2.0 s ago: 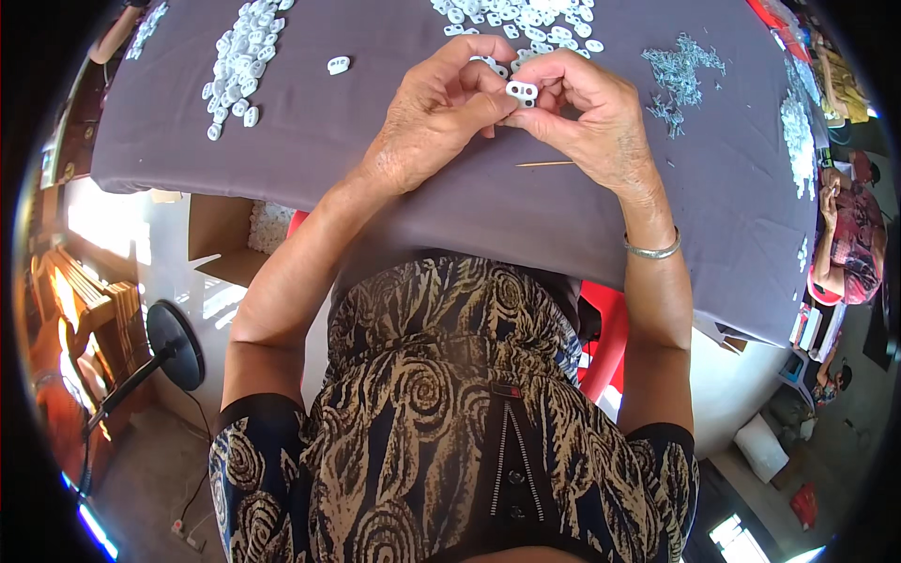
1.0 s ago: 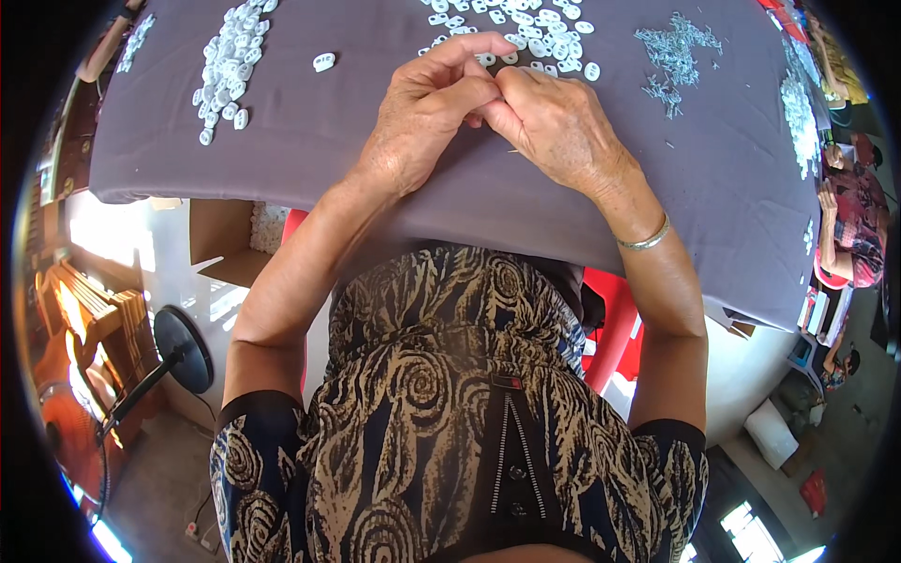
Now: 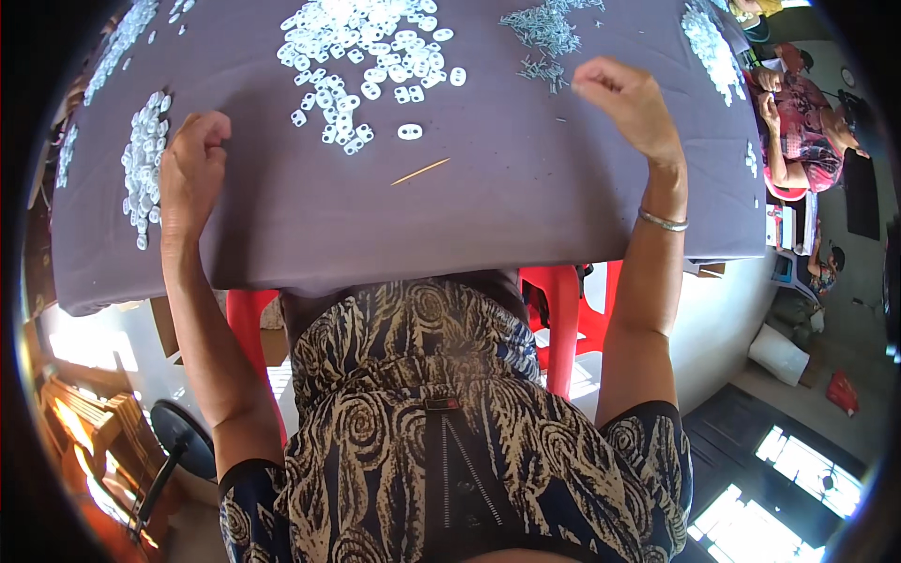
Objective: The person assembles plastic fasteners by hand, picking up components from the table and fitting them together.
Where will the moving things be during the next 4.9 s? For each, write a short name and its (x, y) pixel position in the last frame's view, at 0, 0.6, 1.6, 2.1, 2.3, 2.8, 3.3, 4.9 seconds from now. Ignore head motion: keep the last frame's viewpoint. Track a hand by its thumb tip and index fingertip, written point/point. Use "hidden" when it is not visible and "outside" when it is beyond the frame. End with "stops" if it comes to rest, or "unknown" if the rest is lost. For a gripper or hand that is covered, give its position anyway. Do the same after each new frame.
small white two-hole insert: (417, 93) (417, 93) (420, 93) (372, 113) (365, 118) stops
left hand: (211, 147)/(222, 125) (305, 91)/(311, 124) (302, 88)/(309, 123) (370, 124)/(351, 77) (363, 127)/(348, 81) stops
right hand: (579, 84)/(582, 83) (490, 103)/(502, 104) (426, 91)/(427, 81) (386, 104)/(384, 101) (380, 115)/(379, 114) (387, 111)/(385, 113) (457, 116)/(470, 110) (364, 99)/(362, 99)

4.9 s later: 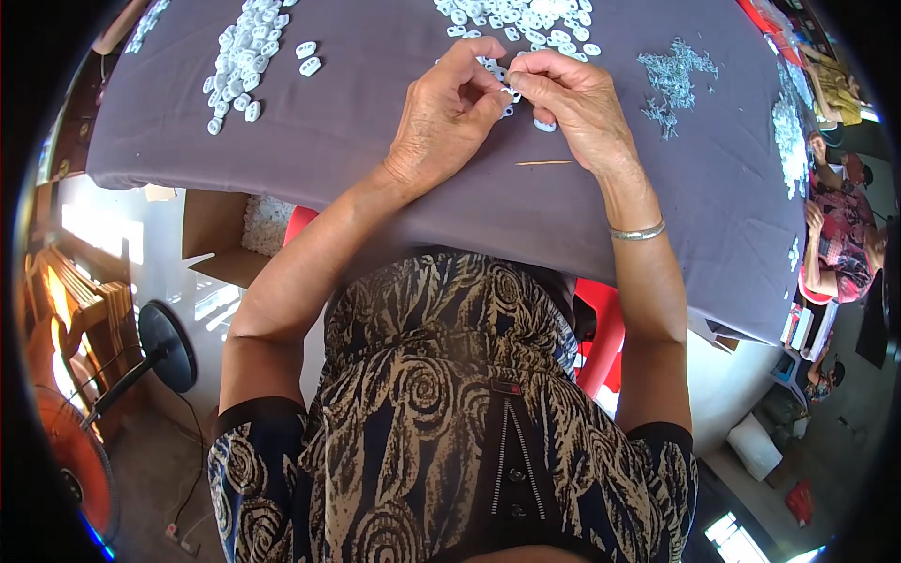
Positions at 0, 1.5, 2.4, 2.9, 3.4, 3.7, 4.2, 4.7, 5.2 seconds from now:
white oval fastener housing: (597, 90) (597, 90) (594, 90) (596, 83) (553, 78) (530, 73) (524, 77) (509, 90) (517, 87)
small white two-hole insert: (511, 94) (501, 88) (494, 82) (499, 79) (510, 89) (515, 97) stops
left hand: (499, 96)/(500, 55) (494, 89)/(484, 55) (489, 81)/(481, 52) (494, 83)/(486, 53) (502, 88)/(505, 57) stops
right hand: (514, 76)/(508, 74) (594, 49)/(589, 46) (599, 88)/(602, 81) (594, 86)/(601, 83) (554, 75)/(539, 62) (537, 71)/(532, 66) (532, 75)/(526, 68) (517, 86)/(516, 82) (514, 105)/(519, 79)

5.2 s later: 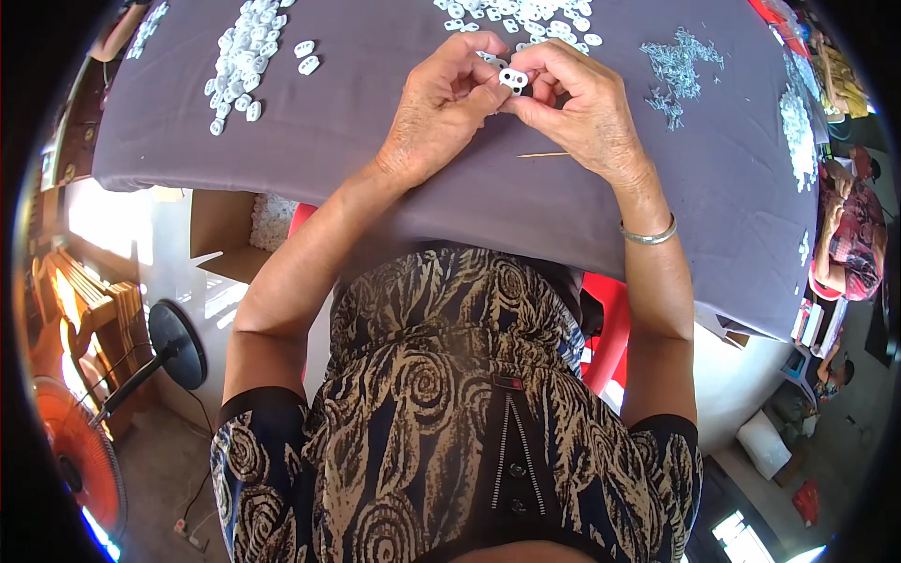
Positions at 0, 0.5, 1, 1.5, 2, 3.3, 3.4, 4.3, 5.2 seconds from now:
white oval fastener housing: (514, 79) (511, 84) (471, 62) (432, 44) hidden (322, 36) stops
small white two-hole insert: (547, 78) (547, 78) (547, 78) (547, 78) (547, 78) (512, 76) (510, 76) (506, 82) (496, 90)
left hand: (500, 88)/(502, 54) (502, 83)/(506, 62) (510, 96)/(523, 66) (414, 38)/(430, 28) (396, 26)/(398, 12) (505, 88)/(502, 38) (503, 88)/(500, 39) (491, 91)/(493, 50) (491, 91)/(494, 54)
right hand: (513, 98)/(517, 72) (511, 101)/(512, 71) (502, 120)/(525, 106) (553, 60)/(569, 52) (584, 75)/(589, 74) (523, 77)/(514, 70) (521, 76)/(513, 71) (512, 86)/(512, 90) (671, 87)/(673, 90)

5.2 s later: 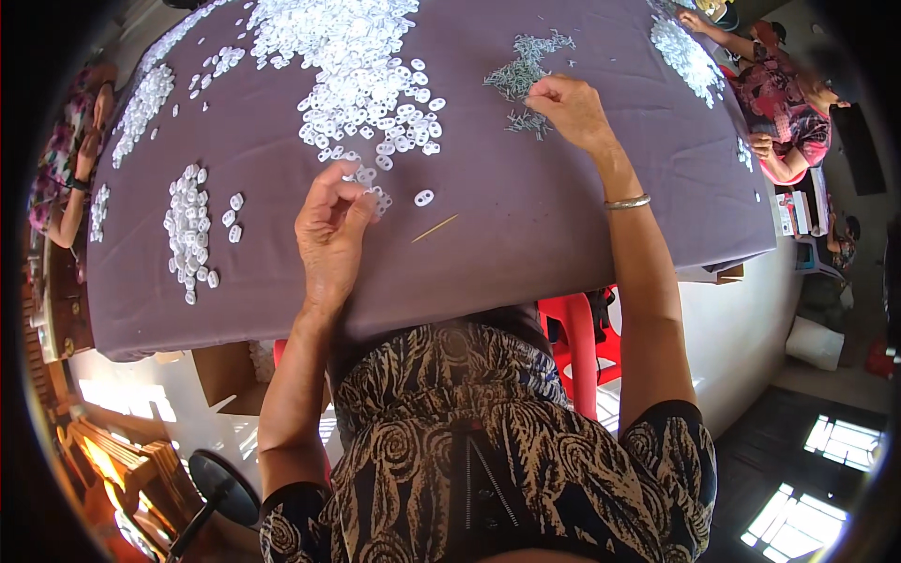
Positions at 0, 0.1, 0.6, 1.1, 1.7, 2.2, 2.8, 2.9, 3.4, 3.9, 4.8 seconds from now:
white oval fastener housing: (424, 198) (424, 198) (424, 198) (424, 198) (424, 198) (424, 198) (424, 198) (424, 198) (422, 191) (369, 163) (373, 164)
tiny metal spring: hidden hidden (428, 112) (375, 158) (375, 178) (371, 179) hidden hidden hidden hidden (378, 174)
right hand: (530, 97)/(535, 97) (523, 101)/(528, 99) (434, 107)/(429, 109) (382, 153)/(378, 156) (376, 172)/(378, 175) (376, 177)/(382, 178) (428, 155)/(428, 154) (435, 171)/(434, 166) (429, 184)/(431, 181) (375, 151)/(370, 153) (378, 154)/(373, 152)

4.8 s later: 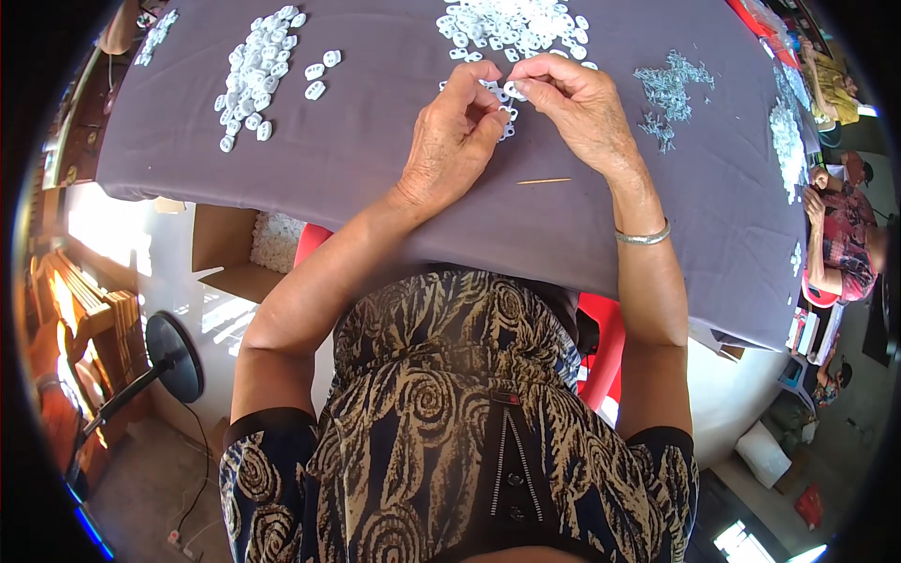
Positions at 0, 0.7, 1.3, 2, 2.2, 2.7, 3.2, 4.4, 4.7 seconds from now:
white oval fastener housing: (515, 90) (514, 93) (506, 97) (516, 109) (518, 120) (514, 117) hidden hidden hidden
left hand: (498, 116)/(495, 79) (500, 118)/(498, 80) (497, 113)/(492, 80) (509, 110)/(503, 90) (505, 116)/(501, 93) (502, 116)/(502, 92) (504, 126)/(510, 108) (339, 32)/(337, 27) (400, 65)/(397, 55)
right hand: (521, 83)/(514, 79) (519, 86)/(513, 82) (513, 105)/(512, 100) (515, 129)/(518, 106) (511, 134)/(516, 116) (508, 133)/(512, 112) (495, 150)/(514, 126) (587, 71)/(600, 87) (599, 80)/(601, 81)

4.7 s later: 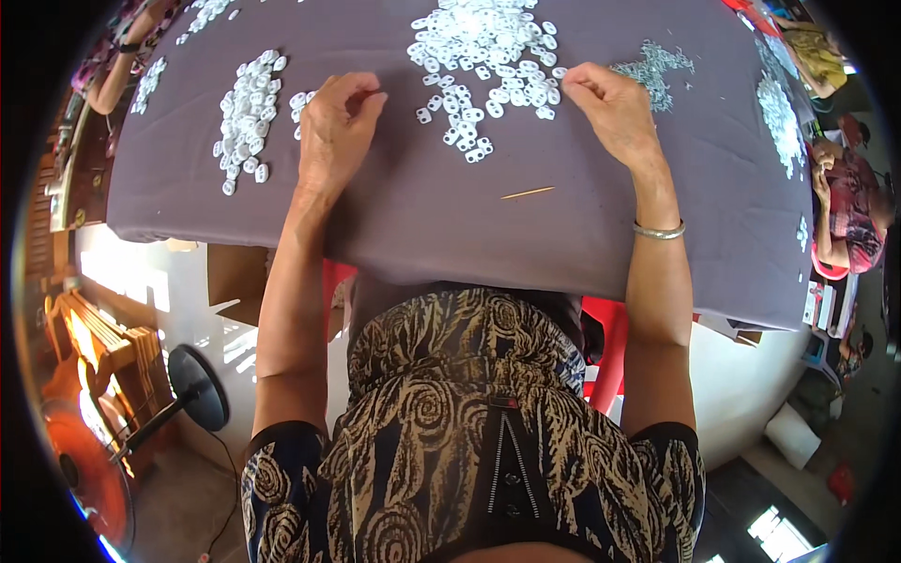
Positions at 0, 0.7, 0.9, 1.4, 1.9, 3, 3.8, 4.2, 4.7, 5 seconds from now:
small white two-hole insert: (545, 113) (545, 113) (529, 116) (494, 124) (482, 131) stops
left hand: (377, 97)/(374, 87) (428, 111)/(429, 98) (443, 121)/(446, 111) (477, 139)/(475, 103) (477, 133)/(476, 99) (455, 128)/(451, 99) (466, 133)/(465, 109) (464, 133)/(463, 109) (462, 130)/(463, 108) (460, 127)/(460, 109)
right hand: (571, 82)/(574, 83) (551, 95)/(553, 92) (534, 109)/(542, 104) (510, 128)/(498, 107) (499, 135)/(488, 97) (581, 102)/(583, 96) (619, 102)/(621, 105) (615, 113)/(615, 112) (605, 113)/(609, 109) (607, 116)/(612, 115)

